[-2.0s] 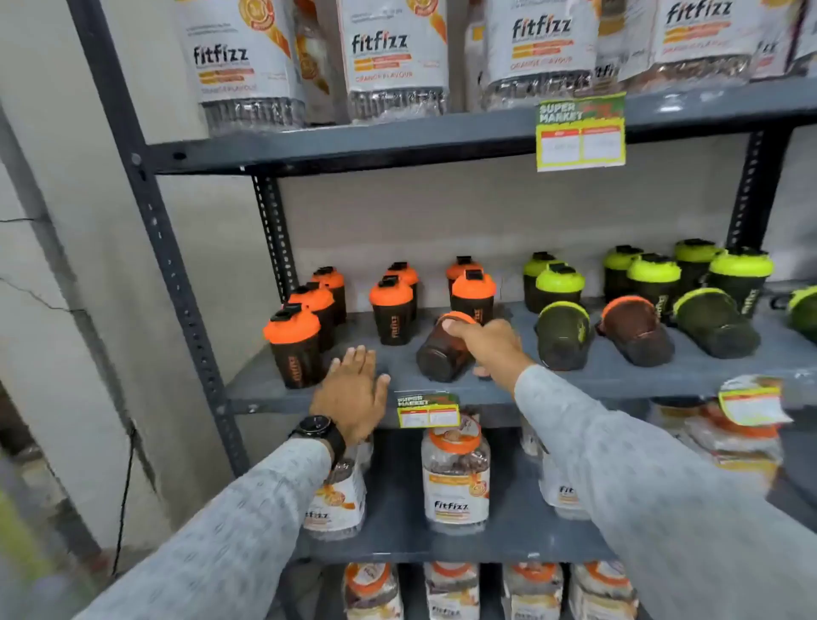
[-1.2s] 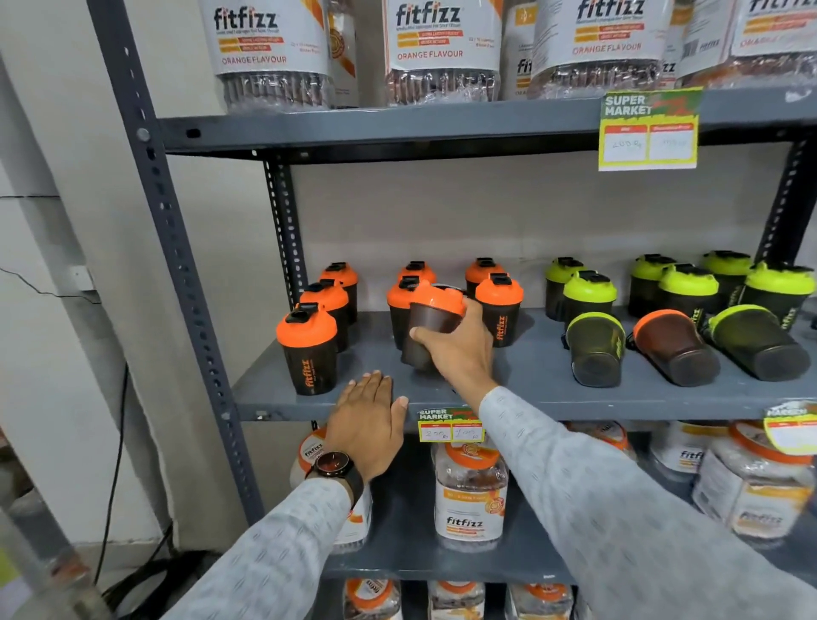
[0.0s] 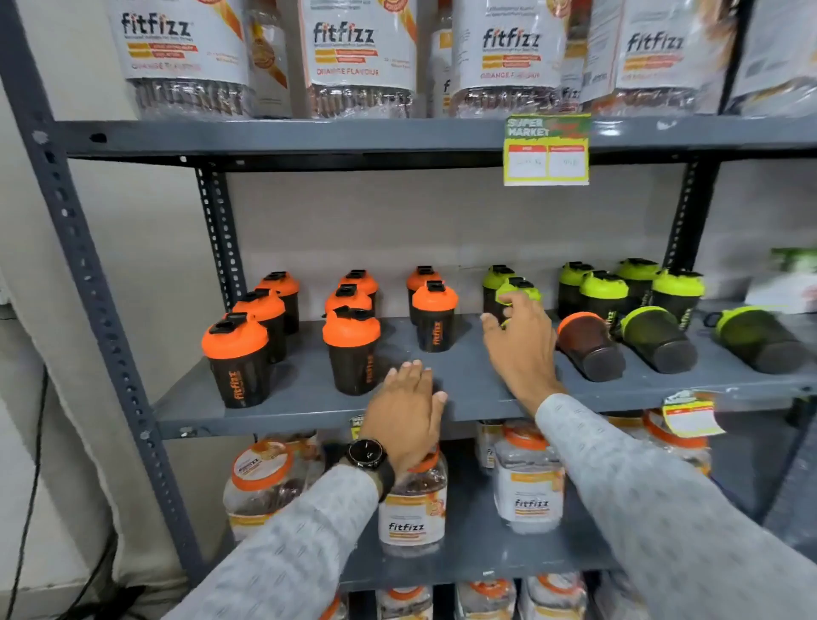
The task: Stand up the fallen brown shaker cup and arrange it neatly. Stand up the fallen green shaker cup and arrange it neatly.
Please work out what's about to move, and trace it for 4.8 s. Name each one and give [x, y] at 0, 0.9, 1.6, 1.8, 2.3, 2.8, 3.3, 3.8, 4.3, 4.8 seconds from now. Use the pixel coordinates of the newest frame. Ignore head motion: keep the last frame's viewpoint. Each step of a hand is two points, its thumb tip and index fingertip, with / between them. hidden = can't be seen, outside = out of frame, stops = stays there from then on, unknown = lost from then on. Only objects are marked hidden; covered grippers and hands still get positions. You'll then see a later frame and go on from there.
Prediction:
orange-lidded brown shaker cup: [590, 346] [581, 310] [449, 336] [447, 340] stops
green-lidded shaker cup: [520, 348] [520, 348] [520, 348] [520, 348] [520, 348] [522, 349] [556, 320] [551, 333] stops
left hand: [440, 392]/[427, 367] [438, 400]/[421, 376] [435, 402]/[418, 377] [436, 403]/[418, 376] [450, 399]/[442, 378] [521, 404]/[493, 381] [527, 398]/[507, 374] [527, 397]/[508, 372] [544, 384]/[513, 367] [545, 386]/[514, 368]
right hand: [486, 318]/[501, 301] [565, 304]/[597, 316] [430, 360]/[465, 341] [425, 367]/[463, 347] [500, 354]/[506, 325] [512, 333]/[530, 341] [546, 325]/[576, 303] [543, 353]/[582, 315] [658, 305]/[674, 300] [647, 321]/[665, 331]

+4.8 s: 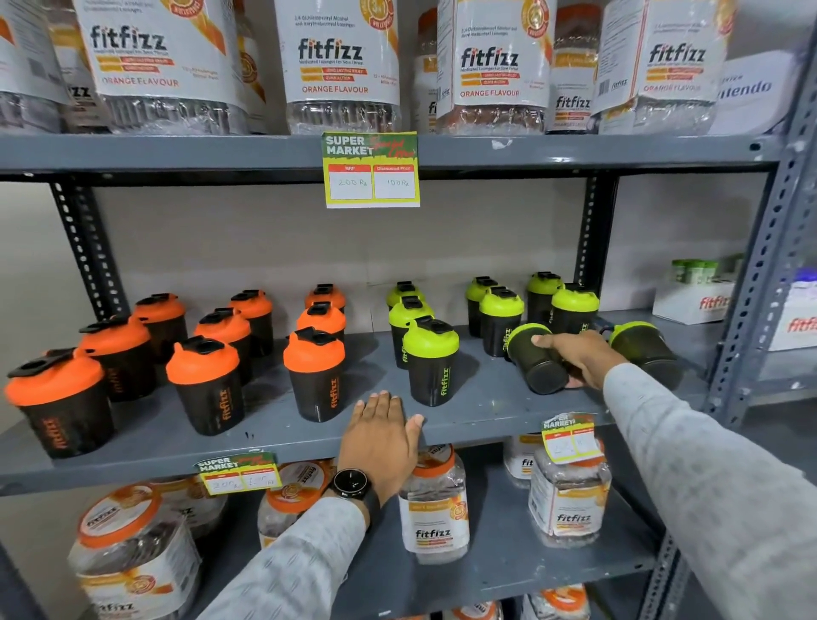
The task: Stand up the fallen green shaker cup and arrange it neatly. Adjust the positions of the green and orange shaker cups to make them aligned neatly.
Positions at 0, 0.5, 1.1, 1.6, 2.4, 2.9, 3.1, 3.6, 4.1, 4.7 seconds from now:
green-lidded shaker cup: [536, 358] [523, 348] [527, 348] [527, 348] [527, 348] [527, 348] [527, 348] [527, 348] [528, 341] [536, 342]
green-lidded shaker cup: [648, 353] [648, 353] [648, 353] [642, 357] [625, 321] [614, 338] [621, 339] stops
left hand: [415, 416]/[394, 395] [415, 415]/[394, 395] [489, 429]/[470, 393] [523, 401]/[493, 399] [528, 398]/[495, 385] [528, 399]/[494, 389] [527, 395]/[498, 384] [577, 364]/[511, 349] [562, 363]/[513, 345] [567, 364]/[522, 340]
right hand: [531, 341]/[550, 350] [517, 362]/[553, 335] [569, 363]/[585, 335] [635, 331]/[656, 333] [612, 327]/[635, 316] [593, 350]/[640, 335] [602, 356]/[667, 334] [619, 362]/[668, 330] [604, 363]/[631, 343] [602, 361]/[642, 341]

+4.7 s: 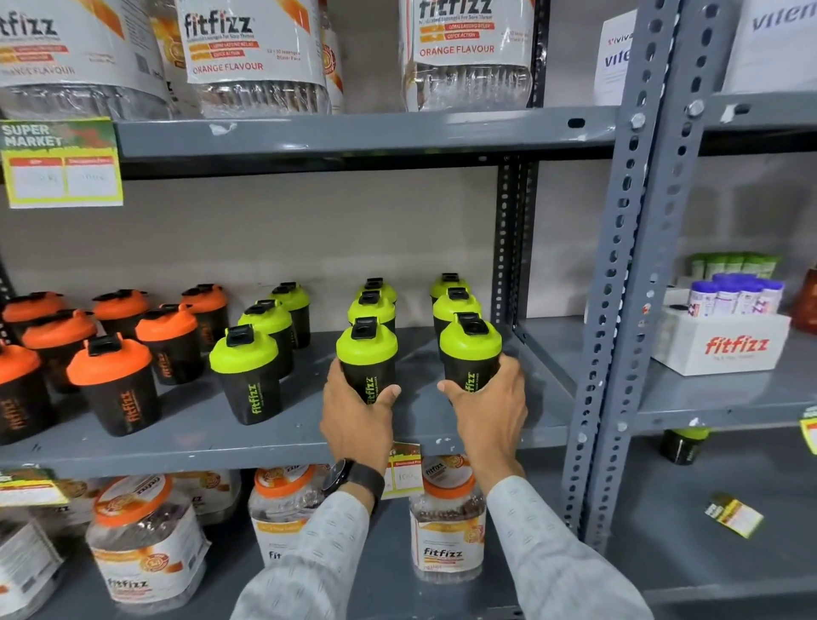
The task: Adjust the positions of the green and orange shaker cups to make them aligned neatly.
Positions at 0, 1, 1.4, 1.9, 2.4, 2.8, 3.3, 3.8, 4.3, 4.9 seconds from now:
left hand: [397, 386]/[345, 356] [387, 399]/[313, 366] [188, 424]/[139, 410] [148, 401]/[68, 387] [136, 404]/[98, 379] [134, 406]/[105, 379] [133, 407]/[102, 377] [125, 409]/[95, 372] [125, 408]/[95, 373] outside
right hand: [439, 383]/[492, 361] [442, 394]/[515, 357] [326, 421]/[348, 397] [205, 407]/[292, 354] [210, 405]/[262, 372] [191, 406]/[247, 376] [195, 406]/[250, 373] [196, 404]/[251, 373] [194, 405]/[251, 372] [129, 425]/[167, 401]

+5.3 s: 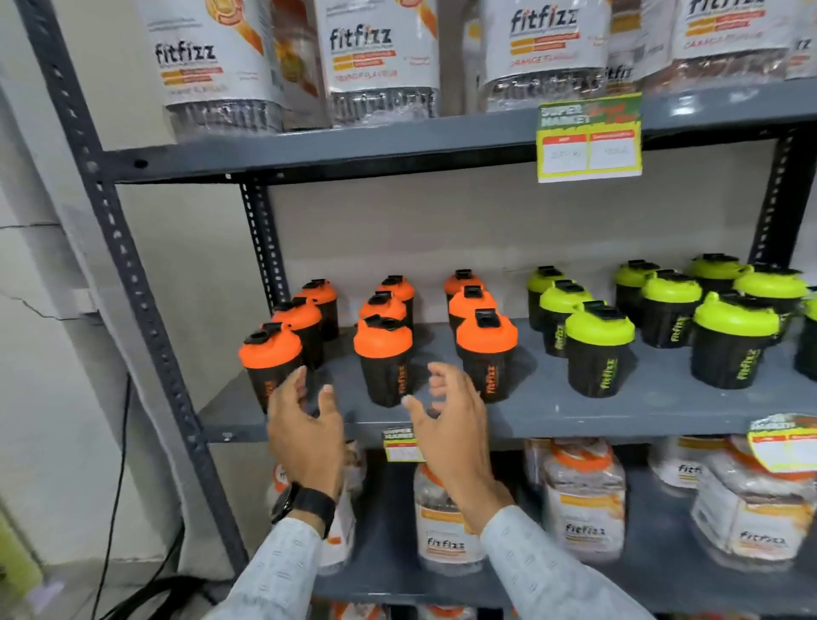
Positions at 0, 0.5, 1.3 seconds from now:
left hand: [324, 389]/[304, 368] [290, 387]/[228, 372] [304, 383]/[248, 361]
right hand: [405, 400]/[426, 367] [369, 393]/[408, 335] [347, 389]/[400, 353]

